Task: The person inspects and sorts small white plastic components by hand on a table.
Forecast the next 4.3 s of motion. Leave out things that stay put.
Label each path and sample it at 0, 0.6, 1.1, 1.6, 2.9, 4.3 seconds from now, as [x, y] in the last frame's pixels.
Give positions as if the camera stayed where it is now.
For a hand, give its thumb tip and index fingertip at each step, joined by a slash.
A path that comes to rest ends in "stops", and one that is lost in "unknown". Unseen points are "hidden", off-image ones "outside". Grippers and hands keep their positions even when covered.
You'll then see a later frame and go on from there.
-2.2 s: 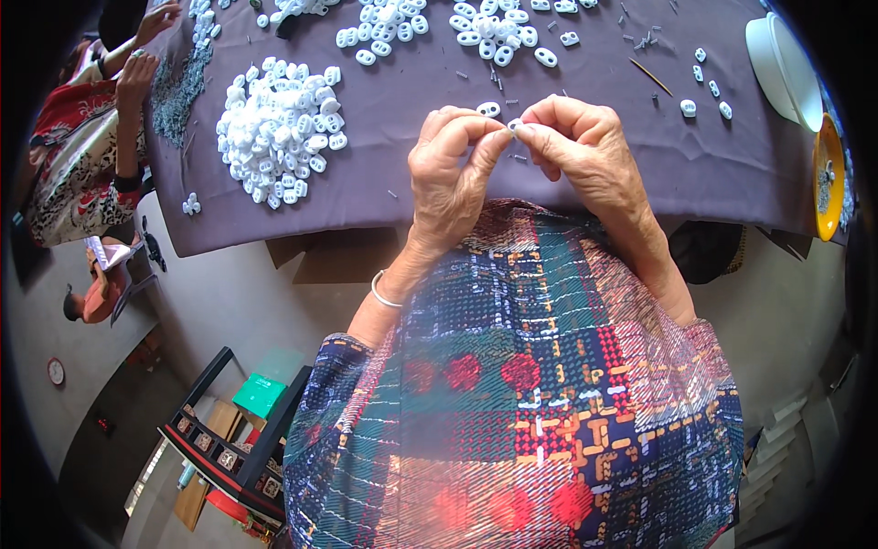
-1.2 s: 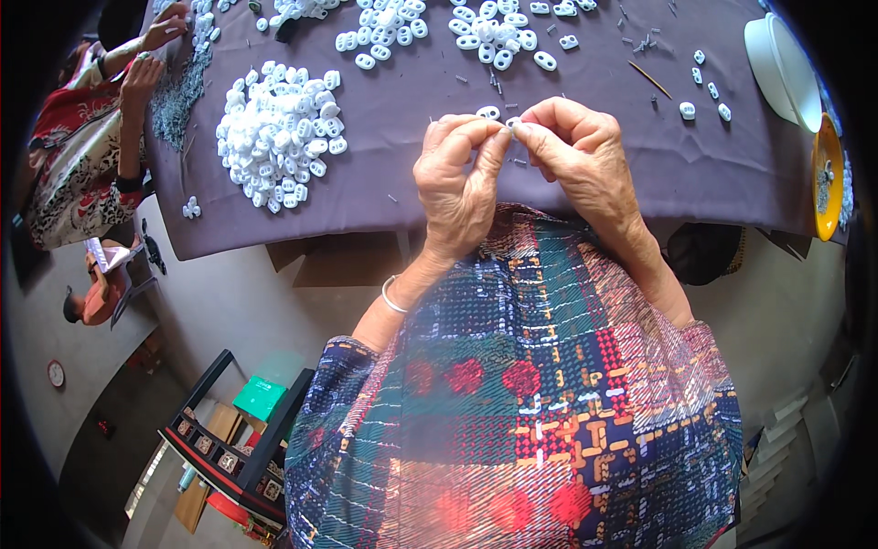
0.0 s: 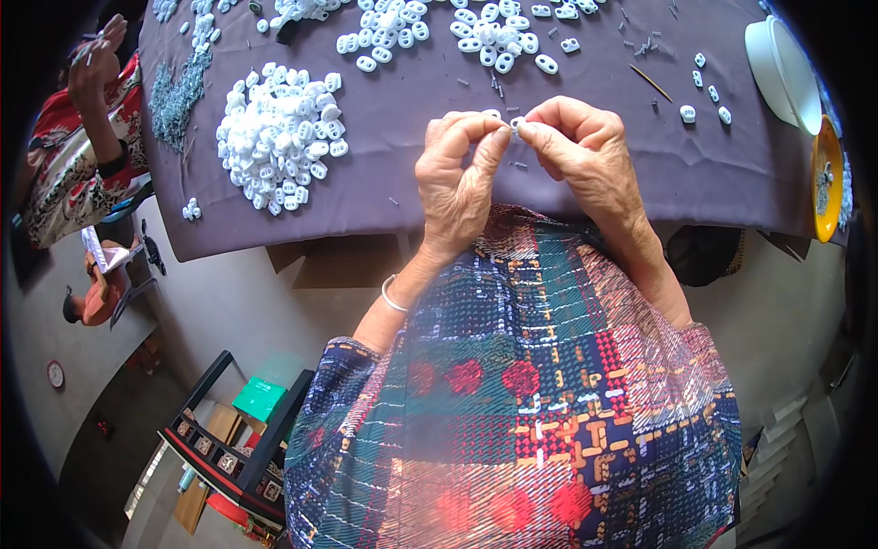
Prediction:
white oval two-hole cord lock shell: [491, 114] [491, 114] [493, 121] [498, 123] [500, 133] [505, 142]
small white cord lock plunger: [519, 124] [526, 113] [551, 109] [549, 111] [536, 127] [525, 134]
small metal spring: [509, 126] [515, 120] [538, 114] [537, 118] [524, 134] [517, 139]
left hand: [511, 141]/[500, 133] [481, 135]/[466, 116] [485, 130]/[477, 117] [490, 124]/[489, 117] [485, 139]/[489, 123] [490, 141]/[498, 128]
right hand: [523, 124]/[525, 133] [529, 116]/[530, 122] [552, 109]/[552, 115] [551, 113]/[551, 119] [541, 129]/[542, 138] [529, 137]/[530, 142]

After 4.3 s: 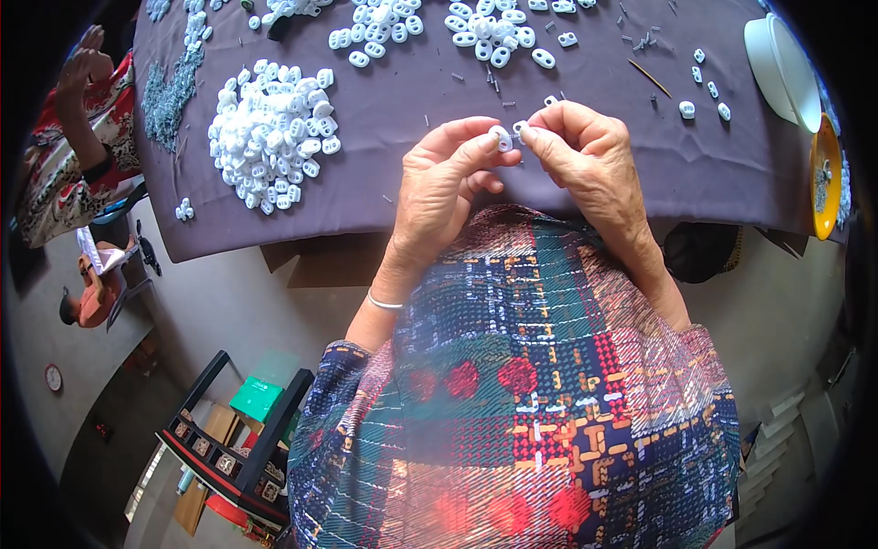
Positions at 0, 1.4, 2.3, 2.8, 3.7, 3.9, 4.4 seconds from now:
white oval two-hole cord lock shell: [501, 137] [504, 142] [501, 142] [500, 139] [508, 133] [506, 135] [434, 106]
right hand: [525, 132]/[526, 137] [518, 135]/[516, 140] [517, 137]/[512, 140] [509, 136]/[509, 139] [509, 148]/[511, 124] [511, 149]/[511, 127] [504, 151]/[502, 135]

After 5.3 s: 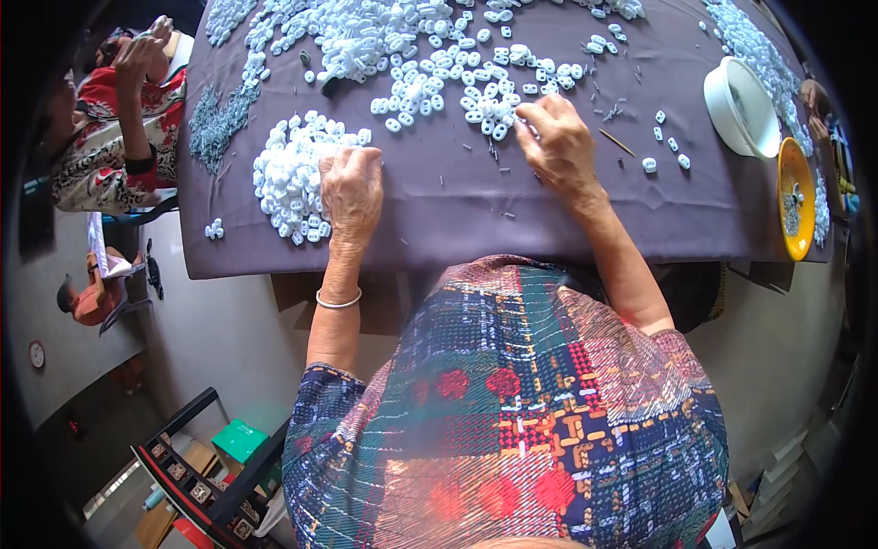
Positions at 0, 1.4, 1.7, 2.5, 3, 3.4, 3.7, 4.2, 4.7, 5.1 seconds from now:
white oval two-hole cord lock shell: [364, 136] [374, 160] stops
small white cord lock plunger: hidden [532, 166] [533, 164] [520, 174] [513, 176] [509, 182] stops
left hand: [375, 162]/[374, 152] [483, 190]/[483, 177] [481, 187]/[479, 174] [476, 162]/[469, 155] [492, 189]/[481, 169] [498, 196]/[488, 176] [499, 198]/[487, 179] [493, 190]/[486, 175] [491, 189]/[495, 187] [492, 188]/[496, 188]
right hand: [521, 124]/[521, 112] [534, 164]/[534, 159] [536, 164]/[531, 160] [525, 177]/[521, 165] [522, 176]/[517, 171] [518, 181]/[511, 181] [515, 185]/[511, 186] [515, 178]/[508, 183] [509, 181]/[504, 184] [507, 180]/[504, 184]

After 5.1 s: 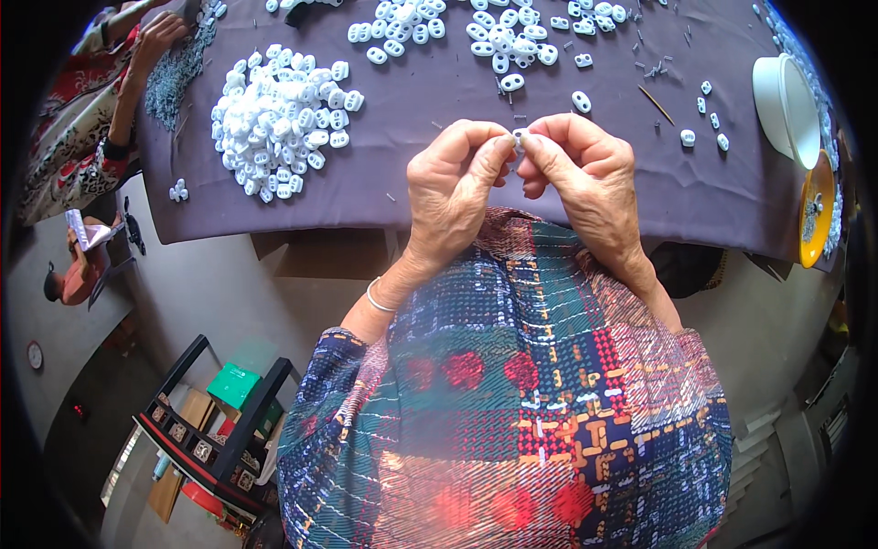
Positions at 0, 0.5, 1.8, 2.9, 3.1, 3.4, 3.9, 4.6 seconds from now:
white oval two-hole cord lock shell: [512, 82] [512, 82] [512, 82] [512, 82] [512, 82] [517, 84] [519, 130] [518, 143]
small white cord lock plunger: [520, 137] [525, 132] [525, 132] [616, 126] [623, 128] [614, 126] [588, 135] [559, 146]
small metal spring: hidden hidden [514, 136] [603, 121] [611, 123] [601, 123] [576, 136] [545, 149]
left hand: [506, 143]/[510, 142] [500, 135]/[509, 134] [509, 147]/[507, 136] [506, 127]/[506, 115] [492, 95]/[486, 83] [507, 88]/[502, 75] [499, 127]/[510, 117] [497, 134]/[508, 132]
right hand: [526, 137]/[521, 140] [532, 130]/[526, 137] [534, 132]/[528, 137] [621, 125]/[615, 124] [626, 127]/[620, 125] [617, 127]/[611, 125] [593, 137]/[585, 135] [564, 147]/[560, 149]

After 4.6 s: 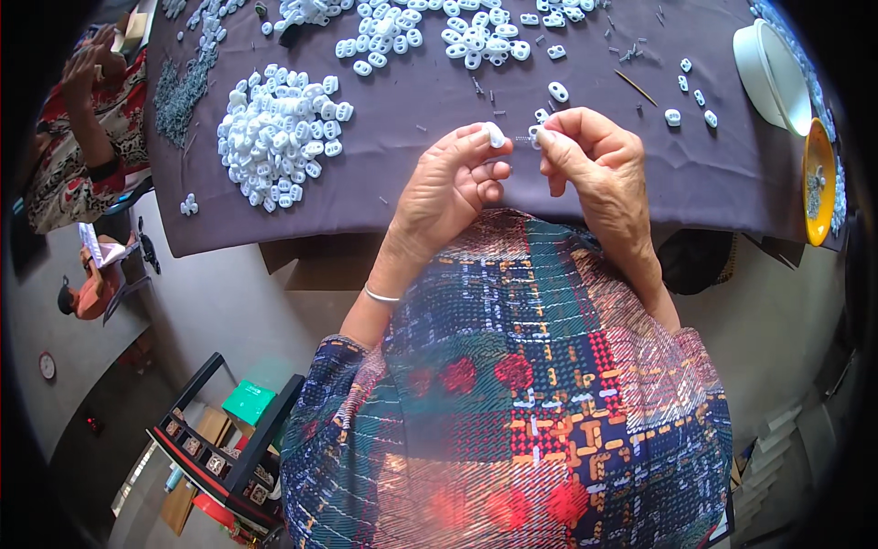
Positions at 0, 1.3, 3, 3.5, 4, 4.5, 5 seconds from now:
white oval two-hole cord lock shell: [494, 135] [505, 146] [504, 148] [504, 147] [499, 154] stops
small white cord lock plunger: [536, 135] [521, 130] [523, 144] [521, 143] [517, 147] stops
left hand: [478, 131]/[489, 129] [494, 148]/[501, 139] [486, 147]/[498, 142] [486, 151]/[495, 145] [489, 158]/[491, 152] [494, 158]/[497, 154] [492, 157]/[499, 154]
right hand: [540, 134]/[538, 138] [533, 126]/[525, 132] [528, 142]/[530, 147] [529, 143]/[526, 151] unknown

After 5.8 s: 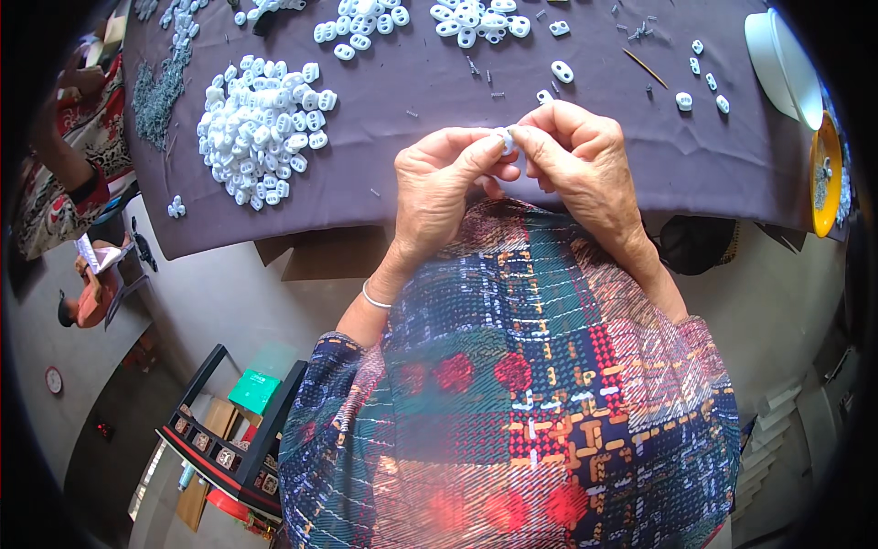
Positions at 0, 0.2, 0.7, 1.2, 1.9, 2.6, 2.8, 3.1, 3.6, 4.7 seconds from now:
white oval two-hole cord lock shell: [503, 140] [504, 137] [503, 130] [505, 130] [503, 130] [498, 137] [494, 136] [496, 121] [503, 122] [497, 131]
left hand: [492, 140]/[500, 138] [492, 137]/[498, 133] [489, 132]/[495, 128] [482, 131]/[492, 129] [494, 134]/[497, 126] [493, 144]/[496, 135] [489, 143]/[491, 136] [487, 130]/[489, 125] [483, 119]/[495, 124] [483, 134]/[489, 131]
right hand: [520, 127]/[516, 137] [515, 134]/[515, 139] [513, 131]/[515, 121] [512, 149]/[512, 119] [521, 126]/[516, 130] [512, 135]/[508, 145] [507, 137]/[507, 143] [505, 131]/[505, 118] [512, 134]/[514, 109] [502, 148]/[505, 122]

